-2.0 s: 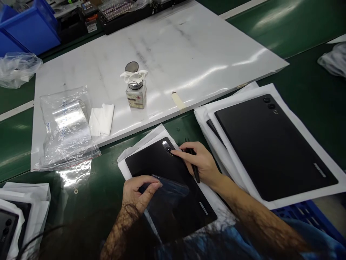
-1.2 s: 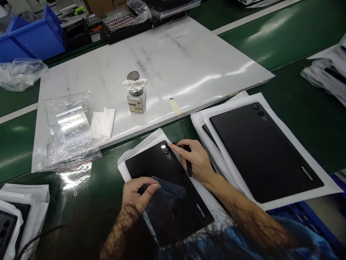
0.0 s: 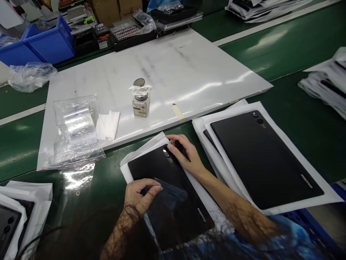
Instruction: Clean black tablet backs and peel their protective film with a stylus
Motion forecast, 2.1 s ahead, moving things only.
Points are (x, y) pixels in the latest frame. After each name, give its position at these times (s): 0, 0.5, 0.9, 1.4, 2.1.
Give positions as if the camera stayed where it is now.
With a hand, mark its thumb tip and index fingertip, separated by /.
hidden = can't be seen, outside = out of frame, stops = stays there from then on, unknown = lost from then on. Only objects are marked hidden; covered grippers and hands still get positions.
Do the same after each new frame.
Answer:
right hand: (167, 146)/(163, 138) (164, 152)/(165, 135) (166, 148)/(164, 136) (171, 146)/(172, 131) (165, 150)/(161, 138)

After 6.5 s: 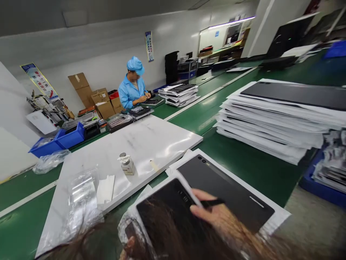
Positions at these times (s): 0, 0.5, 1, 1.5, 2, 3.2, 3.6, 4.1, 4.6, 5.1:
black stylus-like tweezers: (212, 203) (208, 150) (132, 159) (163, 211) (165, 213) (164, 207) (167, 198) (130, 160) (166, 204) (167, 209)
clear plastic film sheet: hidden hidden hidden (162, 259) outside outside outside (154, 259) outside outside
small crumpled white wipe: (124, 158) (124, 158) (123, 158) (146, 204) (149, 203) (150, 201) (154, 192) (122, 159) (125, 158) (125, 158)
black tablet back on white sleeve: (181, 225) (219, 192) stops
right hand: (189, 206)/(182, 198) (192, 146)/(195, 151) (126, 157)/(126, 159) (151, 199)/(152, 203) (154, 202)/(155, 207) (153, 199)/(153, 203) (156, 189)/(155, 192) (124, 156)/(124, 157) (152, 210)/(161, 212) (153, 221)/(161, 222)

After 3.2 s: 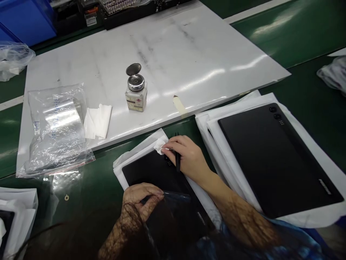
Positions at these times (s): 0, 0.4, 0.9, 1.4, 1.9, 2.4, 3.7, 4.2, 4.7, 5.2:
black stylus-like tweezers: (178, 157) (190, 151) (142, 85) (203, 172) (197, 173) (202, 182) (195, 150) (204, 176) (204, 177) (201, 158)
clear plastic film sheet: (169, 217) (168, 218) (157, 206) (157, 212) stops
small crumpled white wipe: (159, 146) (170, 140) (125, 80) (132, 78) stops
left hand: (160, 193)/(163, 194) (159, 193)/(162, 194) (149, 184)/(150, 185) stops
right hand: (165, 145)/(162, 148) (174, 136)/(171, 139) (130, 73)/(130, 75) (176, 177)/(181, 171) (168, 181)/(177, 180) (173, 186)/(184, 190) (174, 146)/(181, 149) (179, 180)/(184, 183) (180, 183)/(187, 186) (177, 153)/(185, 157)

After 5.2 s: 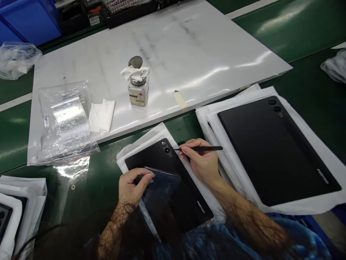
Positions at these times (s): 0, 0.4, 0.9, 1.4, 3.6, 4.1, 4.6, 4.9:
black stylus-like tweezers: (201, 149) (198, 149) (195, 165) (186, 164) outside (182, 75) (188, 133) (176, 146)
clear plastic film sheet: (159, 196) (159, 196) (160, 196) (160, 196) hidden (163, 185) (165, 190) (166, 192)
small crumpled white wipe: (135, 72) (135, 72) (135, 72) (135, 72) (135, 72) (135, 72) (164, 120) (160, 135)
black tablet back on white sleeve: (169, 188) (169, 188) (169, 188) (169, 188) (321, 163) (281, 151) stops
right hand: (178, 145)/(186, 148) (176, 145)/(182, 149) (179, 151)/(173, 151) (181, 149)/(163, 147) (308, 95)/(297, 99) (164, 69)/(161, 70) (170, 119)/(166, 122) (163, 136)/(161, 140)

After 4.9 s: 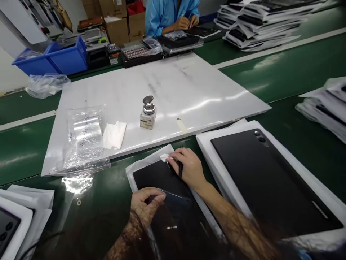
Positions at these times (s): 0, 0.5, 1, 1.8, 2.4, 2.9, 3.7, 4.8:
black stylus-like tweezers: (180, 168) (188, 183) (191, 169) (181, 139) (209, 162) (214, 185) (219, 190) (196, 166)
small crumpled white wipe: (165, 157) (170, 170) (177, 156) (160, 125) (149, 104) stops
left hand: (163, 196)/(165, 196) (163, 196)/(165, 198) (162, 197)/(164, 197) (160, 195)/(162, 197) (157, 191)/(158, 191) (157, 193)/(158, 194) (156, 191)/(157, 192) (160, 194)/(161, 194)
right hand: (168, 157)/(166, 162) (170, 163)/(168, 168) (182, 155)/(180, 159) (165, 123)/(165, 127) (197, 151)/(181, 153) (188, 194)/(198, 190) (193, 190)/(205, 193) (175, 159)/(185, 164)

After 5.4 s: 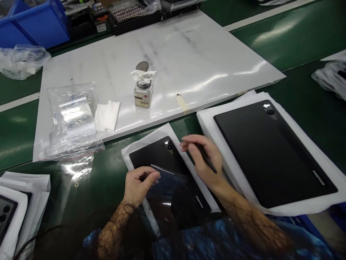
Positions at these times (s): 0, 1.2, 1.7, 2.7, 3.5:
black stylus-like tweezers: (204, 155) (194, 173) (200, 174) (199, 149) (186, 160)
clear plastic film sheet: (167, 194) (160, 198) (160, 197) (166, 199) (166, 198)
right hand: (182, 145)/(180, 143) (166, 171)/(172, 177) (170, 168)/(178, 173) (176, 144)/(183, 148) (184, 148)/(167, 144)

